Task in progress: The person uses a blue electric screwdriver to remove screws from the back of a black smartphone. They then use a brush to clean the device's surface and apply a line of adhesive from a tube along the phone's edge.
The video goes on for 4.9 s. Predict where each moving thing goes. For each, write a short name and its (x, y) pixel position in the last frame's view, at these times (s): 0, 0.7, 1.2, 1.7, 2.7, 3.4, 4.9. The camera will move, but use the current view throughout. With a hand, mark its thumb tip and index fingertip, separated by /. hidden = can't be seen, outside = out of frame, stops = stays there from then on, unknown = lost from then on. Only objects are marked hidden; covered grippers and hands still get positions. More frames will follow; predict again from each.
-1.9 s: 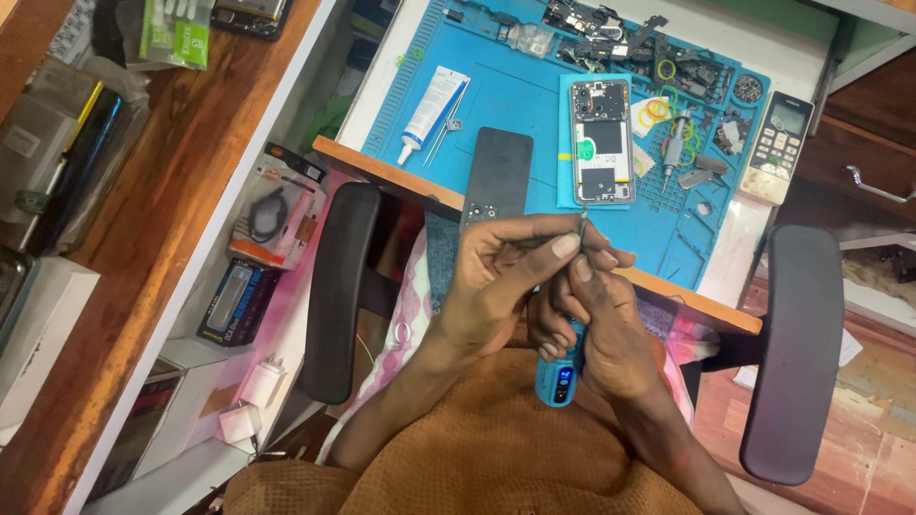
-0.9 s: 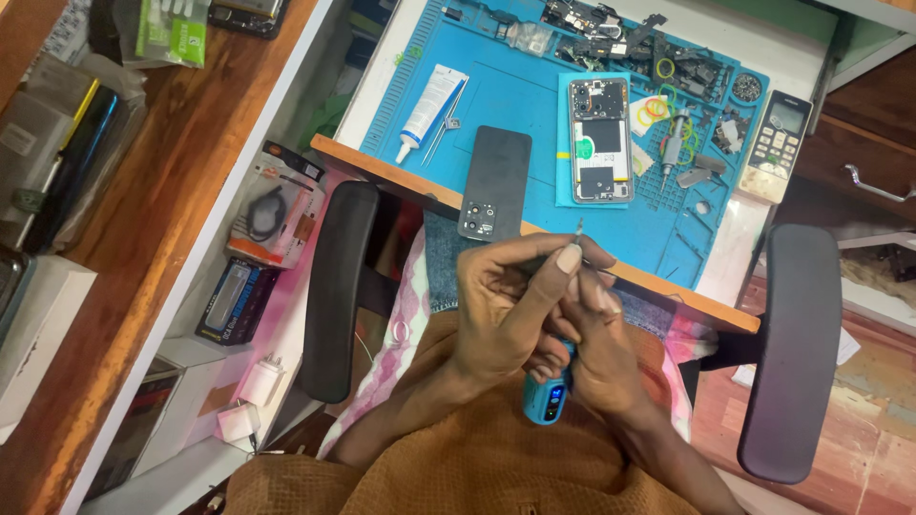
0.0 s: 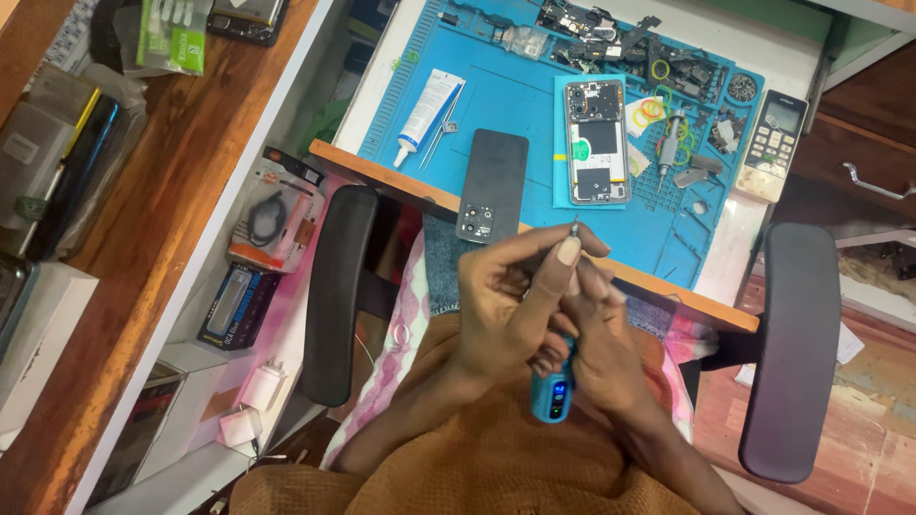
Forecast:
blue electric screwdriver: (557, 358) (477, 366) (473, 388) (494, 355) (528, 304) (434, 262) (423, 234)
small metal razor blade: (707, 164) (707, 164) (707, 164) (707, 164) hidden (706, 169) (661, 349)
left hand: (576, 251)/(599, 245) (553, 370)/(570, 338) (543, 397)/(540, 364) (554, 368)/(568, 311) (578, 276)/(582, 291) (510, 288)/(533, 267) (500, 285)/(532, 271)
right hand: (577, 283)/(558, 298) (606, 380)/(647, 414) (592, 415)/(614, 414) (606, 373)/(591, 389) (713, 165)/(703, 152) (713, 155)/(715, 147) (665, 337)/(650, 335)

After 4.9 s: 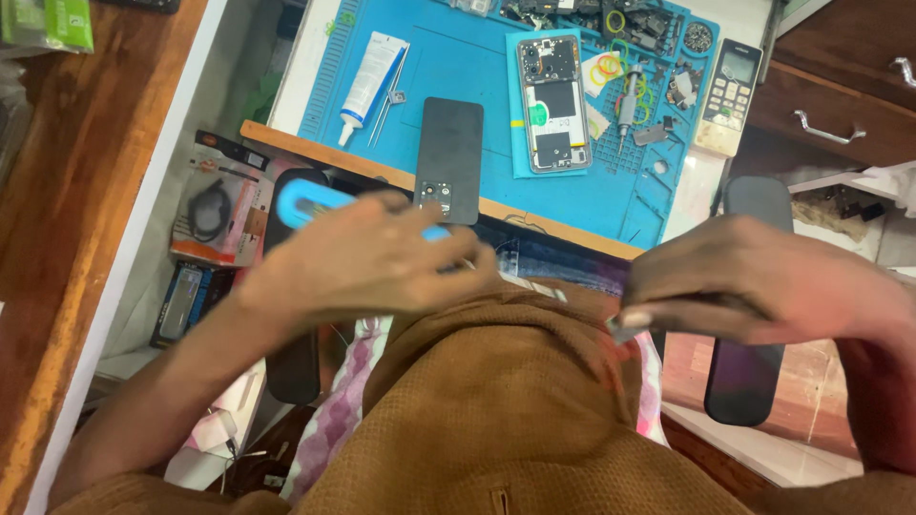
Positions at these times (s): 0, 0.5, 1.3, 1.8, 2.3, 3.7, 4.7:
blue electric screwdriver: (365, 222) (395, 237) (384, 215) (318, 193) (369, 231) (407, 235) (433, 406)
small metal razor blade: (624, 328) (576, 317) (592, 260) (646, 262) (622, 205) (639, 217) (639, 217)
left hand: (456, 270)/(488, 252) (468, 287)/(494, 265) (463, 256)/(487, 236) (412, 212)/(436, 193) (442, 258)/(459, 237) (475, 259)/(495, 242) (534, 345)/(500, 384)
right hand: (627, 314)/(612, 311) (586, 326)/(578, 301) (621, 264)/(616, 257) (663, 268)/(642, 255) (620, 202)/(633, 189) (698, 116)/(701, 107) (886, 214)/(913, 189)

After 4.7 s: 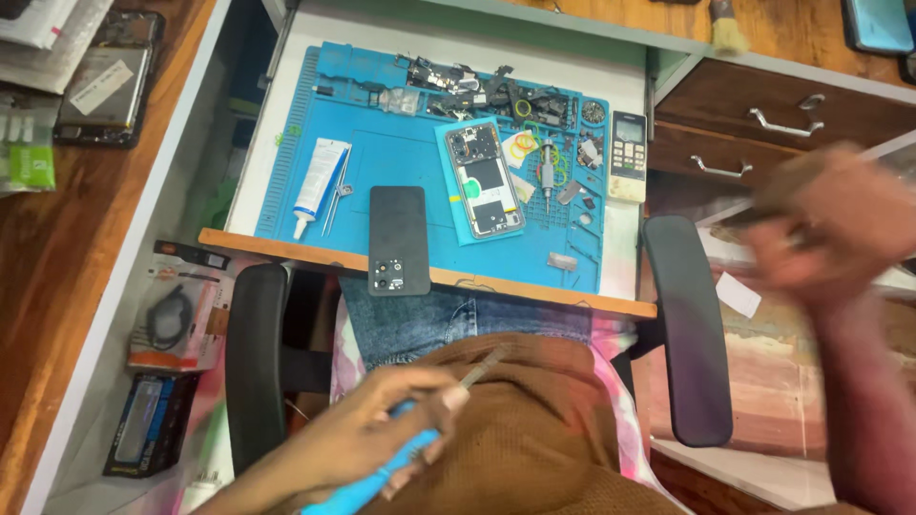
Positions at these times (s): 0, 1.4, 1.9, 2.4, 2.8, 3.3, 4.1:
blue electric screwdriver: (384, 465) (466, 371) (513, 397) (479, 380) (494, 415) (475, 397) (457, 261)
left hand: (469, 389)/(447, 433) (486, 364)/(473, 378) (556, 370)/(545, 395) (505, 371)/(485, 394) (559, 381)/(540, 409) (534, 382)/(531, 380) (466, 180)/(485, 200)
right hand: (735, 234)/(745, 213) (812, 225)/(806, 228) (628, 385)/(614, 360) (704, 317)/(707, 308) (608, 387)/(581, 362) (615, 335)/(610, 334) (577, 261)/(583, 253)

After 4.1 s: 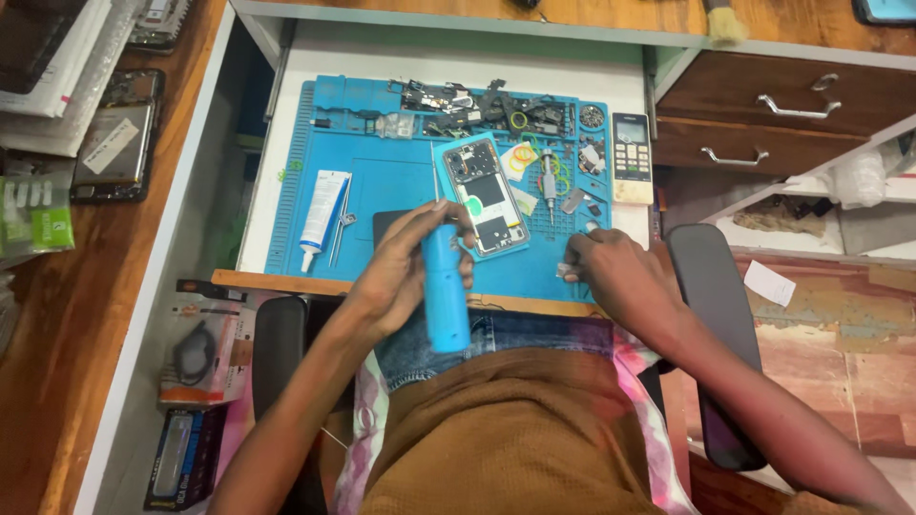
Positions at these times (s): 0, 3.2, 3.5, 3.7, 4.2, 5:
black phone back cover: (392, 236) (405, 250) (373, 277) (373, 279) (351, 264) (373, 248)
red-handled paintbrush: (721, 14) hidden hidden (570, 90) (498, 147) (507, 177)
left hand: (443, 206)/(466, 223) (395, 223)/(391, 196) (384, 216)/(402, 215) (376, 212)/(407, 220) (329, 208)/(347, 229) (355, 196)/(383, 195)

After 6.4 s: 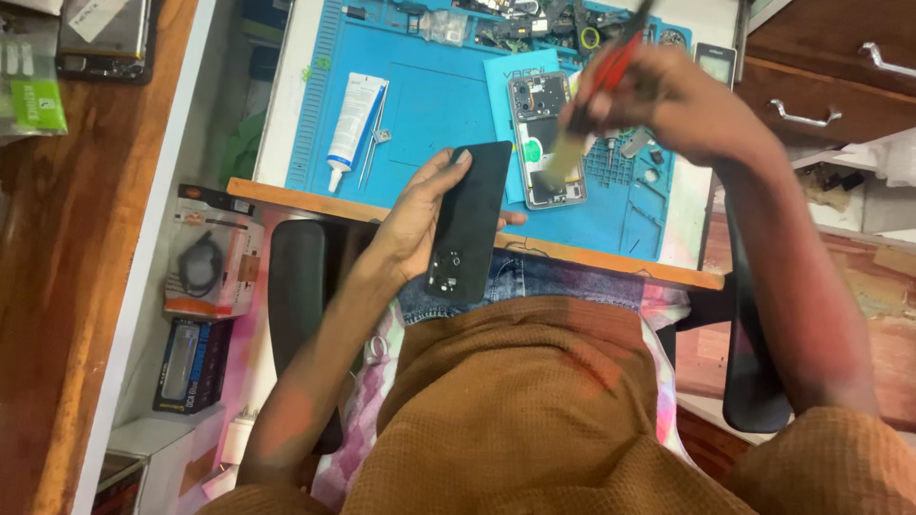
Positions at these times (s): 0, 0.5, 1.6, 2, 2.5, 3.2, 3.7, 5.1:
black phone back cover: (468, 222) (500, 288) (515, 272) (518, 275) (447, 211) (447, 218) (446, 225) (453, 226)
red-handled paintbrush: (607, 79) (647, 54) (585, 66) (625, 74) (641, 53) (551, 160) (530, 189) (547, 204)
left hand: (465, 154)/(488, 156) (529, 227)/(557, 217) (528, 201)/(557, 188) (530, 200)/(553, 196) (397, 115)/(467, 119) (391, 126)/(469, 130) (393, 130)/(469, 135) (392, 130)/(491, 131)
right hand: (597, 109)/(591, 99) (618, 86)/(614, 70) (576, 85)/(574, 76) (609, 108)/(607, 98) (615, 67)/(625, 42) (512, 190)/(506, 183) (513, 219)/(504, 215) (508, 197)/(494, 193)

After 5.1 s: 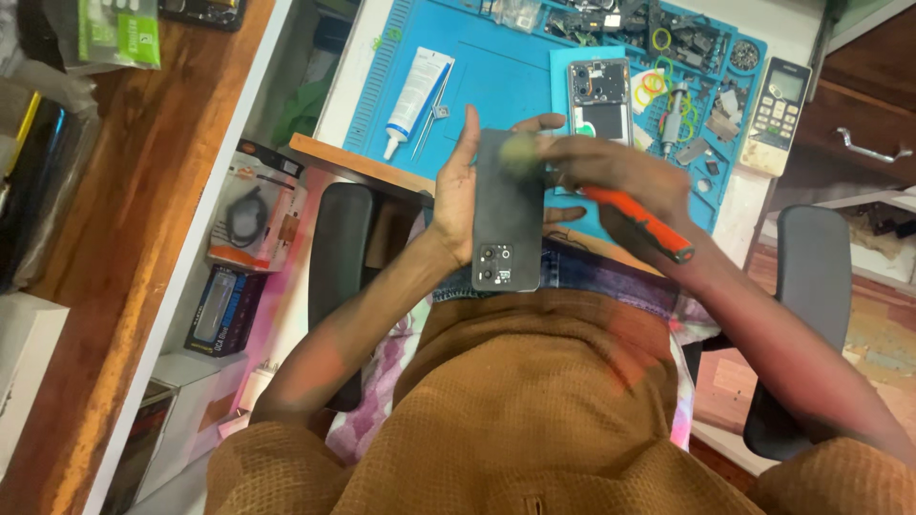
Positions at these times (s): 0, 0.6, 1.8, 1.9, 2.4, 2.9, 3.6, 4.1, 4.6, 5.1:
black phone back cover: (508, 210) (512, 231) (497, 199) (495, 200) (492, 217) (539, 269) (526, 245) (505, 209) (525, 159) (546, 158)
red-handled paintbrush: (608, 197) (612, 219) (653, 146) (631, 161) (738, 16) (682, 132) (789, 65) (707, 135) stops
left hand: (463, 110)/(559, 122) (483, 116)/(591, 152) (447, 98)/(527, 114) (446, 98)/(528, 111) (490, 107)/(567, 146) (569, 179)/(619, 206) (545, 150)/(607, 174) (442, 119)/(512, 130) (447, 109)/(486, 81) (523, 157)/(474, 96)
right hand: (570, 187)/(556, 181) (560, 200)/(553, 189) (592, 197)/(590, 184) (583, 197)/(583, 182) (681, 52)/(685, 42) (664, 156)/(656, 148) (758, 84)/(748, 82) (683, 150)/(723, 165) (574, 161)/(569, 168) (549, 200)/(580, 112)

